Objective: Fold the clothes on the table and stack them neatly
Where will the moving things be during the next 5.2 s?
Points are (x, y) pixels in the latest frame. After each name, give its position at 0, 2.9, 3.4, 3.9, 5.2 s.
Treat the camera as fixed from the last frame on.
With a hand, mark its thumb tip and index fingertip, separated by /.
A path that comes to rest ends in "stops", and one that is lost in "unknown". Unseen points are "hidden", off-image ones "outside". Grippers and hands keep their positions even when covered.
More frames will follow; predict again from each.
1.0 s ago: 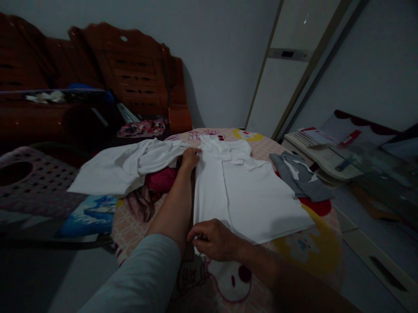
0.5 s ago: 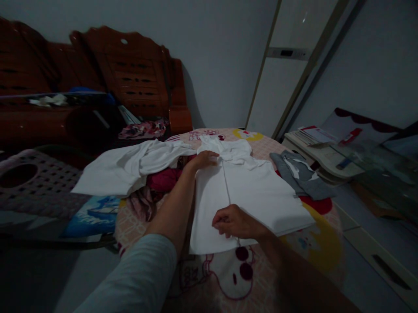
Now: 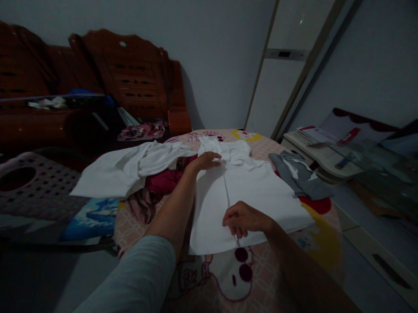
left hand: (220, 165)/(221, 159) (252, 189)/(257, 178) (256, 196)/(262, 183) (257, 194)/(262, 182) (250, 184)/(254, 177)
right hand: (223, 225)/(225, 228) (293, 200)/(298, 202) (298, 203)/(296, 200) (271, 235)/(264, 234) (265, 232)/(262, 237)

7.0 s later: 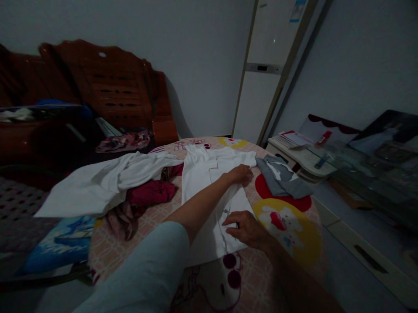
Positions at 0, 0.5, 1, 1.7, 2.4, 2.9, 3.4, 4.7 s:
left hand: (248, 179)/(251, 177) (236, 157)/(236, 151) (211, 167)/(211, 159) unknown
right hand: (229, 231)/(221, 228) (231, 228)/(223, 226) (227, 237)/(218, 233) (279, 197)/(278, 195) (235, 234)/(228, 234) (231, 226)/(231, 231) (257, 214)/(257, 212) (251, 216)/(251, 214)

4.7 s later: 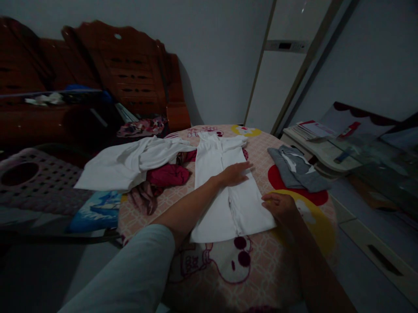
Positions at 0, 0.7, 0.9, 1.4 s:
white T-shirt: (227, 184) (224, 184) (225, 181) (221, 178)
left hand: (246, 176)/(251, 167) (225, 163)/(228, 161) stops
right hand: (262, 204)/(261, 202) (239, 224)/(239, 229) (239, 223)/(240, 227) (260, 238)/(259, 245)

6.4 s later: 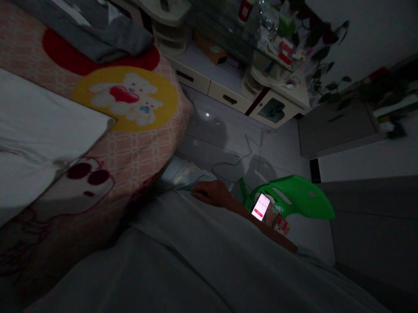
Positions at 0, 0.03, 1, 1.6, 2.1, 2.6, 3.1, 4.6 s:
white T-shirt: (36, 139) (36, 139) outside outside outside outside outside outside
right hand: (191, 194)/(192, 195) (191, 194)/(192, 195) outside/(9, 146) outside outside/(19, 86) (2, 75)/(18, 87) outside outside

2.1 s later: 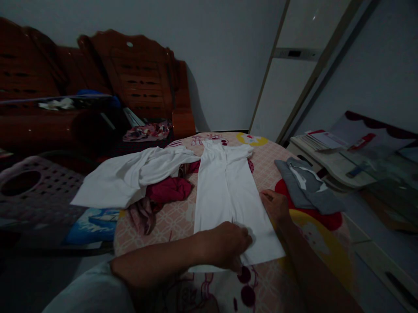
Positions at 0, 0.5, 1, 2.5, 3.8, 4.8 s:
white T-shirt: (231, 193) (231, 192) (228, 194) (226, 179) (236, 211) (234, 219)
left hand: (244, 272)/(245, 247) (242, 265)/(243, 265) (231, 223)/(239, 225) (232, 212)/(238, 203) (231, 260)/(246, 261) (207, 169)/(206, 171)
right hand: (262, 194)/(259, 196) (262, 195)/(258, 197) (250, 220)/(247, 208) (258, 196)/(252, 190) (265, 236)/(262, 240) (239, 178)/(237, 181)

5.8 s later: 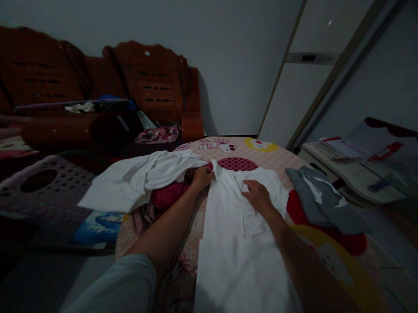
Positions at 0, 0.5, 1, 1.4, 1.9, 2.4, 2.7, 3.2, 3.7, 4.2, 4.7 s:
left hand: (214, 173)/(212, 177) (214, 173)/(212, 177) (213, 173)/(214, 169) (212, 177)/(221, 169) (214, 175)/(218, 166) (215, 174)/(220, 163) (250, 198)/(257, 190) (253, 207)/(260, 195) (254, 207)/(260, 196) (244, 180)/(240, 172) (232, 182)/(235, 176)
right hand: (245, 193)/(243, 183) (249, 190)/(247, 184) (250, 187)/(249, 184) (251, 188)/(249, 184) (255, 188)/(253, 184) (257, 187)/(256, 182) (279, 179)/(278, 180) (276, 198)/(281, 203) (278, 176)/(280, 184) (276, 171)/(271, 168) (274, 181)/(269, 176)

